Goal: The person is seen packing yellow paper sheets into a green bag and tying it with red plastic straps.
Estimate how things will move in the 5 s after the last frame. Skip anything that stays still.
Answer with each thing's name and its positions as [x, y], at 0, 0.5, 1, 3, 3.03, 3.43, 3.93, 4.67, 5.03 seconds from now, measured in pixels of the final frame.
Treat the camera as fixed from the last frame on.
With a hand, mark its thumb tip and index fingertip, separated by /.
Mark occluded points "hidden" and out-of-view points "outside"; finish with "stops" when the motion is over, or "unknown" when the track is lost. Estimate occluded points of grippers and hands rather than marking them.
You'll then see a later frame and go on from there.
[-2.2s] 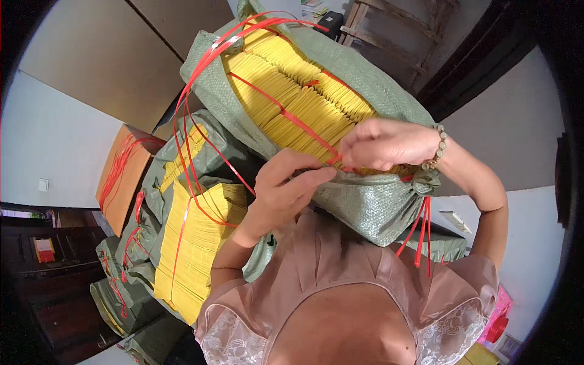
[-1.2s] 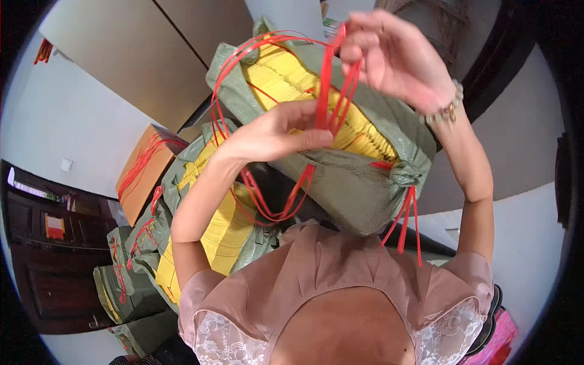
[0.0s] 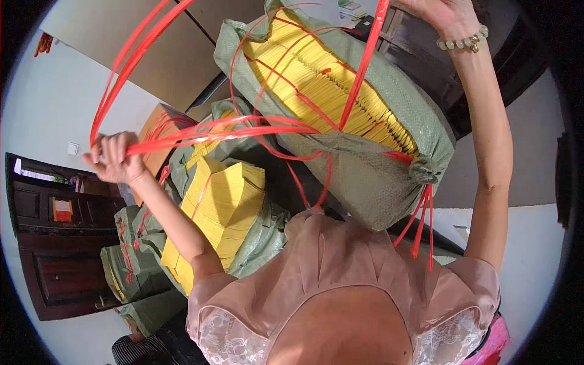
bunch of red plastic straps: [201, 135] [139, 146] [127, 43] [347, 118] [347, 118] [345, 116] [348, 115] [349, 112] [351, 110]
left hand: [78, 161]/[93, 165] [33, 173]/[38, 174] [60, 167]/[57, 163] [371, 69]/[369, 80] [372, 70]/[367, 83] [371, 75]/[364, 79] [374, 76]/[370, 79] [370, 81]/[368, 81] [372, 83]/[367, 80]
right hand: outside outside outside [367, 88]/[369, 82] [367, 91]/[369, 83] [422, 92]/[418, 86] [423, 91]/[416, 86] [417, 97]/[414, 92] [416, 97]/[413, 93]

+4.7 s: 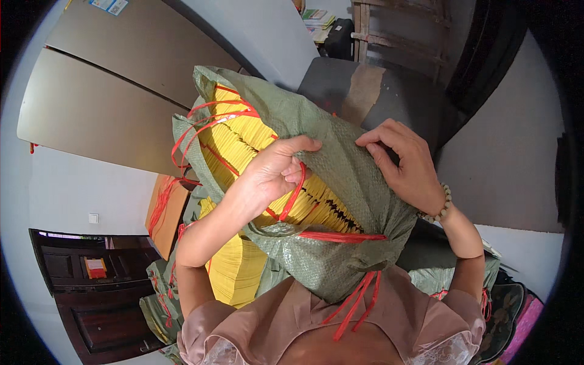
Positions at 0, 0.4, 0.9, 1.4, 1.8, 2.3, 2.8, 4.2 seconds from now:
bunch of red plastic straps: [296, 190] [295, 190] [297, 188] [299, 186] [301, 176] [306, 137] [278, 114] [272, 109]
left hand: [315, 143]/[313, 143] [316, 147]/[309, 146] [316, 145]/[308, 145] [323, 144]/[332, 125] [307, 106]/[315, 121] [305, 111]/[330, 116] [302, 118]/[317, 126] [337, 119]/[343, 121]
right hand: [374, 146]/[369, 141] [373, 147]/[368, 143] [373, 149]/[369, 143] [369, 144]/[367, 140] [330, 154]/[342, 111] [342, 125]/[348, 107] [342, 112]/[345, 114] [344, 132]/[346, 117]

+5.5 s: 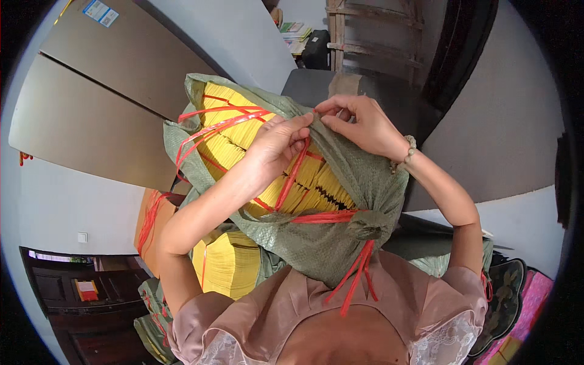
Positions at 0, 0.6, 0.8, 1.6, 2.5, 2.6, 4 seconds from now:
bunch of red plastic straps: [246, 116] [247, 117] [244, 117] [244, 115] [243, 113] [242, 114] [325, 105]
left hand: [309, 113]/[305, 118] [308, 110]/[313, 110] [312, 112]/[313, 112] [310, 122]/[300, 127] [315, 118]/[312, 123] [312, 119]/[310, 125] [285, 103]/[270, 103]
right hand: [328, 119]/[323, 111] [330, 119]/[325, 109] [330, 120]/[324, 111] [327, 123]/[322, 114] [322, 115]/[327, 112] [323, 116]/[328, 113] [329, 80]/[331, 91]

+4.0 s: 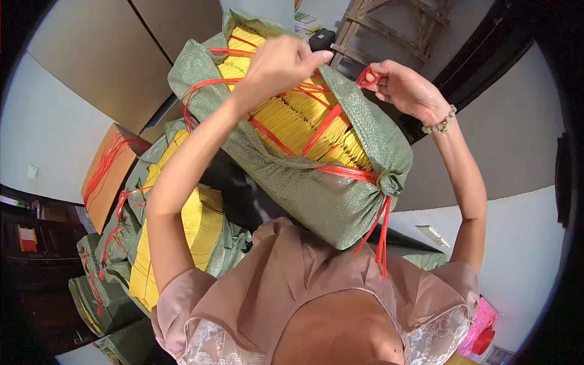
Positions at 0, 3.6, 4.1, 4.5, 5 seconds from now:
bunch of red plastic straps: [363, 79] [438, 62] [417, 76] [363, 94] [358, 78]
left hand: [326, 65]/[304, 61] [324, 126]/[293, 118] [316, 149]/[307, 143] [312, 152]/[304, 146] [314, 146]/[310, 142]
right hand: [376, 62]/[374, 70] [496, 26]/[489, 17] [452, 44]/[444, 45] [391, 67]/[393, 95] [358, 65]/[348, 77]

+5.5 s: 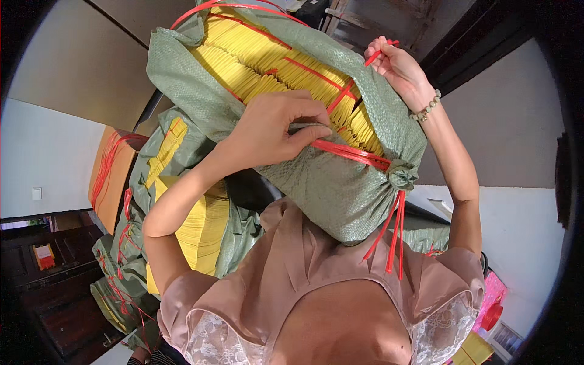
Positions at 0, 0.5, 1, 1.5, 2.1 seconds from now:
bunch of red plastic straps: [375, 56] [372, 53] [373, 63] [370, 40] [370, 42]
left hand: [318, 132]/[318, 126] [335, 156]/[340, 137] [321, 150]/[329, 142] [316, 132]/[322, 126] [312, 125]/[312, 121]
right hand: [381, 38]/[374, 43] [379, 35]/[369, 38] [379, 40]/[383, 44] [383, 0]/[384, 7] [379, 36]/[360, 36]

